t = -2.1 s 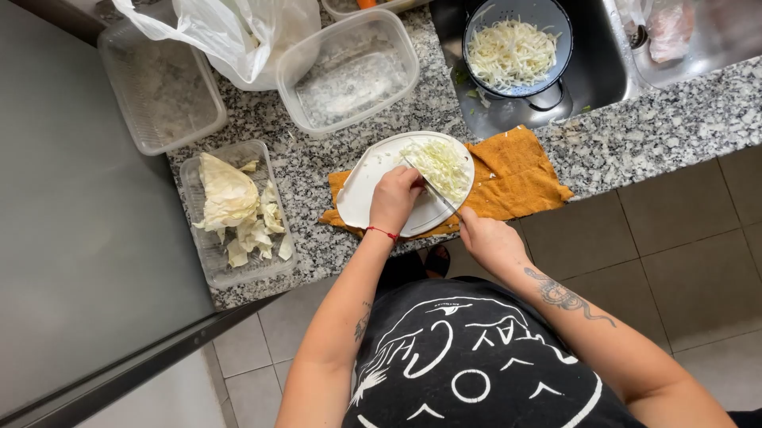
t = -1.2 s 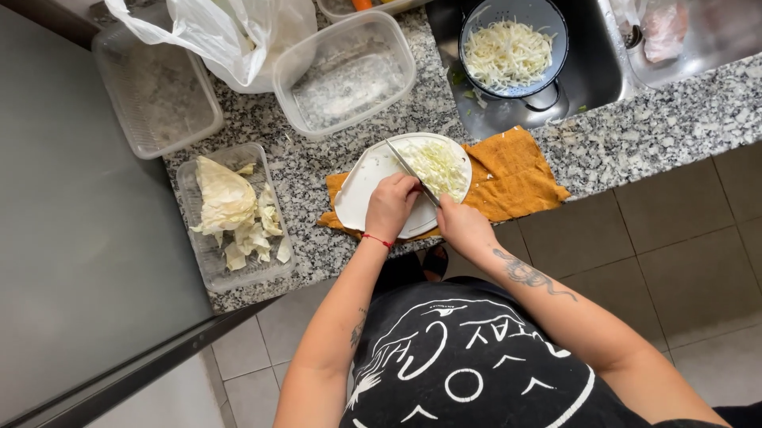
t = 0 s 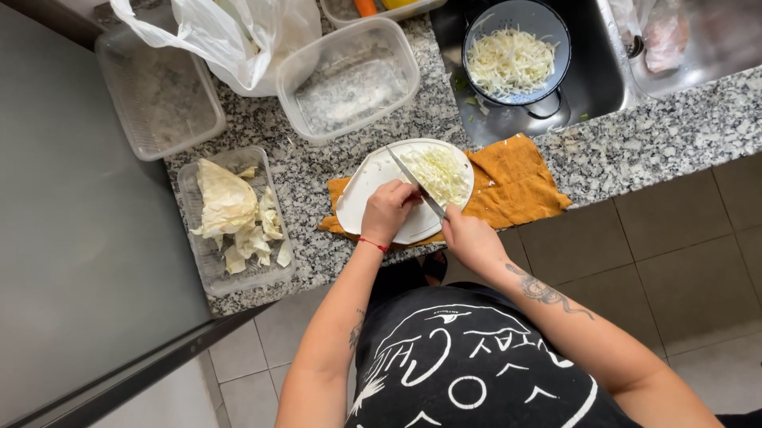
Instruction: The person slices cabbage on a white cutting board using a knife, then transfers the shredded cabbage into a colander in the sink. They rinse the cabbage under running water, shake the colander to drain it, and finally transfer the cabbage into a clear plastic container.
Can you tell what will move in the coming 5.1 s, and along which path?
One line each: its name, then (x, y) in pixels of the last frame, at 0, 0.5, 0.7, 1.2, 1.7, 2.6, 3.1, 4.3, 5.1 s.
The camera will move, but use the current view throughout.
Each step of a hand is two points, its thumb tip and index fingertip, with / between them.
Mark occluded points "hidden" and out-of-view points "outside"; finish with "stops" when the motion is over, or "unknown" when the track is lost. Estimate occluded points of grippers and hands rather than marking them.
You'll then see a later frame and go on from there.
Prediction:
kitchen knife with black handle: (427, 196) (428, 186) (428, 196) (417, 191) (415, 194) (426, 193) (417, 202) (421, 201) (460, 188)
left hand: (419, 199)/(417, 194) (415, 200)/(418, 199) (413, 195)/(413, 194) (411, 196)/(413, 196) (408, 198)/(409, 197) (419, 210)/(411, 204) (406, 203)/(407, 203) (399, 211)/(395, 212) (347, 178)/(349, 179)
right hand: (444, 224)/(453, 224) (445, 214)/(452, 213) (446, 226)/(456, 224) (430, 212)/(439, 212) (431, 218)/(441, 217) (443, 217)/(452, 218) (437, 228)/(446, 228) (438, 227)/(448, 224) (475, 212)/(477, 197)

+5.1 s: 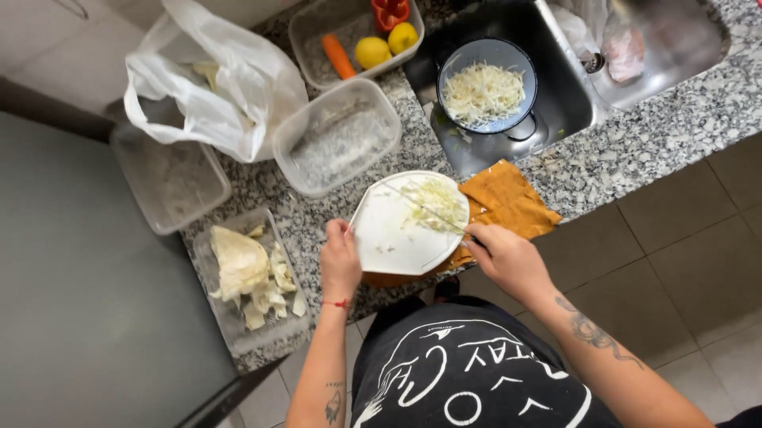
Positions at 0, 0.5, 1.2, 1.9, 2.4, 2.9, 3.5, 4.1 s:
kitchen knife with black handle: (450, 225) (477, 148) (519, 86) (524, 96) (539, 78) (532, 120) (515, 106) (565, 109)
white cutting board: (408, 222) (459, 103) (486, 85) (494, 100) (461, 159) (380, 239) (381, 230) (381, 230)
shredded cabbage: (433, 204) (469, 103) (480, 94) stops
left hand: (346, 229)/(348, 228) (400, 105)/(398, 111) (444, 63)/(438, 74) (463, 74)/(457, 86) (420, 157)/(414, 168) (323, 260)/(324, 265) (371, 221)/(371, 212) (519, 103)/(534, 58)
right hand: (467, 245)/(467, 231) (510, 158)/(505, 148) (552, 97)/(552, 97) (556, 108)/(560, 109) (564, 84)/(569, 87) (546, 127)/(556, 129) (548, 150)/(548, 119) (602, 140)/(618, 124)

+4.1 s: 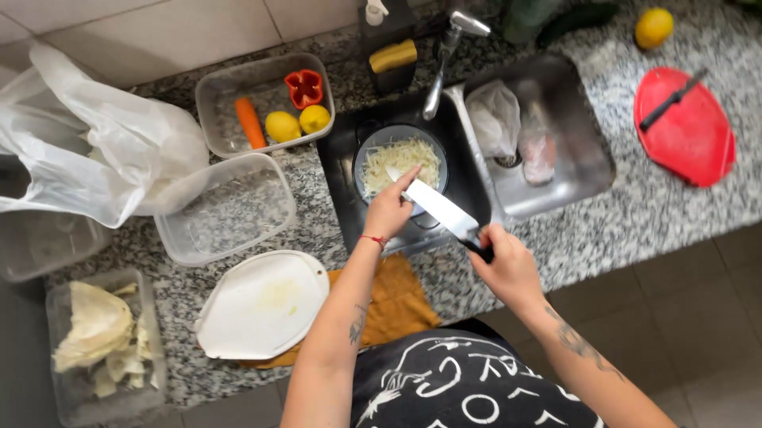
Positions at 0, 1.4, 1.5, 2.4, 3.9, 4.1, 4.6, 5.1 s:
kitchen knife with black handle: (450, 216) (501, 233) stops
left hand: (405, 205)/(423, 166) (425, 176)/(412, 147) (413, 177)/(411, 149) (414, 170)/(423, 161) (382, 179)/(382, 160) (370, 175)/(372, 152) (390, 167)/(379, 149) (376, 159)/(380, 148)
right hand: (473, 257)/(485, 247) (480, 26)/(440, 6) (480, 24)/(440, 3) (476, 22)/(441, 1) (435, 168)/(434, 141) (444, 168)/(438, 148) (432, 190)/(442, 173) (429, 189)/(439, 170)

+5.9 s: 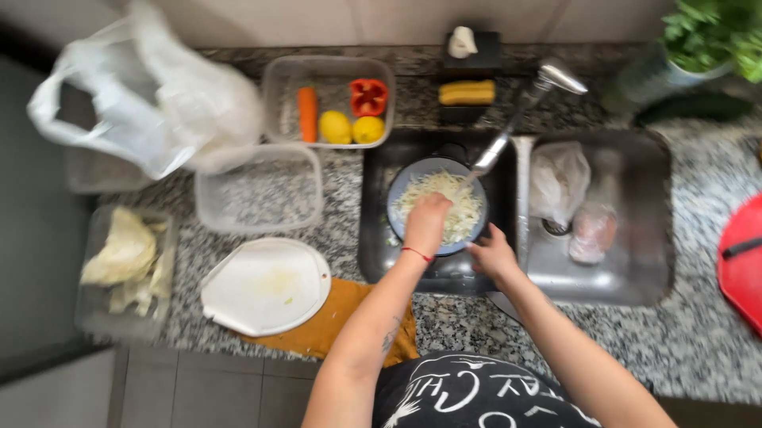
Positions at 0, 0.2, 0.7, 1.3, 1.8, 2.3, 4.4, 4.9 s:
kitchen knife with black handle: (505, 306) (505, 306) (505, 306) (505, 306) (505, 306) (505, 306) (595, 371) (289, 320)
large cabbage wedge: (121, 250) (121, 250) (121, 250) (121, 250) (121, 250) (121, 250) (244, 301) (241, 305)
chrome faucet with lever: (522, 112) (522, 112) (522, 112) (522, 112) (524, 109) (508, 141) stops
left hand: (445, 208)/(452, 208) (453, 233)/(467, 225) (466, 216)/(459, 195) (455, 261)/(461, 237) (450, 304)/(457, 291) (407, 296)/(419, 267) (198, 318)/(219, 315) (235, 335)/(208, 307)
right hand: (466, 246)/(491, 227) (492, 251)/(488, 235) (465, 245)/(468, 222) (484, 239)/(476, 216) (558, 132)/(573, 82) (525, 244)/(513, 212) (554, 381)/(575, 383) (265, 380)/(277, 368)

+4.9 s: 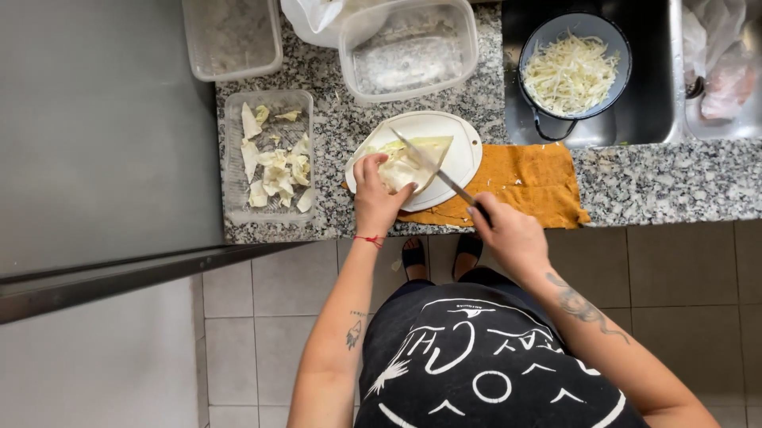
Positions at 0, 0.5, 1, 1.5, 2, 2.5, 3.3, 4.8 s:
kitchen knife with black handle: (450, 182) (431, 181) (408, 161) (432, 165) (519, 162) (542, 163) (457, 163) (443, 158)
large cabbage wedge: (407, 164) (407, 159) (390, 166) (263, 134) (260, 146) stops
left hand: (416, 186)/(386, 159) (418, 190)/(390, 164) (412, 190)/(379, 166) (287, 143)/(240, 136) (422, 157)/(393, 126) (443, 156)/(421, 133) (437, 173)/(418, 145) (424, 165)/(422, 151)
right hand: (472, 213)/(476, 204) (456, 212)/(464, 212) (440, 196)/(433, 179) (458, 199)/(467, 195) (532, 206)/(542, 199) (557, 201)/(564, 200) (471, 199)/(482, 202) (473, 197)/(475, 195)

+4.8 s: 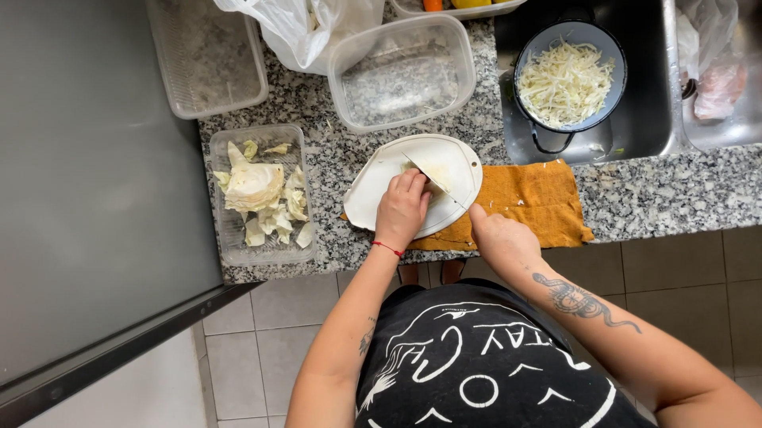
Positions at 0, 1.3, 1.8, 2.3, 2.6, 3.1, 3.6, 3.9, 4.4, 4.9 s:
kitchen knife with black handle: (449, 195) (471, 184) (472, 199) (461, 213) (455, 206) (448, 203) (435, 186) (438, 193) (452, 198) (467, 202)
small cabbage chunk: (424, 178) (421, 198) (431, 195) (427, 192) (431, 192) (430, 192) (425, 191) (426, 193) (418, 190) (409, 186)
left hand: (427, 195)/(424, 181) (440, 222)/(415, 206) (434, 218)/(434, 188) (445, 217)/(420, 182) (426, 195)/(425, 186) (425, 200)/(422, 183) (425, 198)/(423, 180) (424, 200)/(422, 181) (464, 164)/(464, 164) (481, 190)/(466, 175)
right hand: (481, 229)/(482, 226) (488, 216)/(502, 216) (491, 235)/(502, 234) (481, 245)/(490, 244) (474, 239)/(484, 236) (469, 235)/(475, 232) (446, 214)/(455, 212) (458, 223)/(463, 217) (476, 220)/(482, 210) (470, 221)/(486, 203)

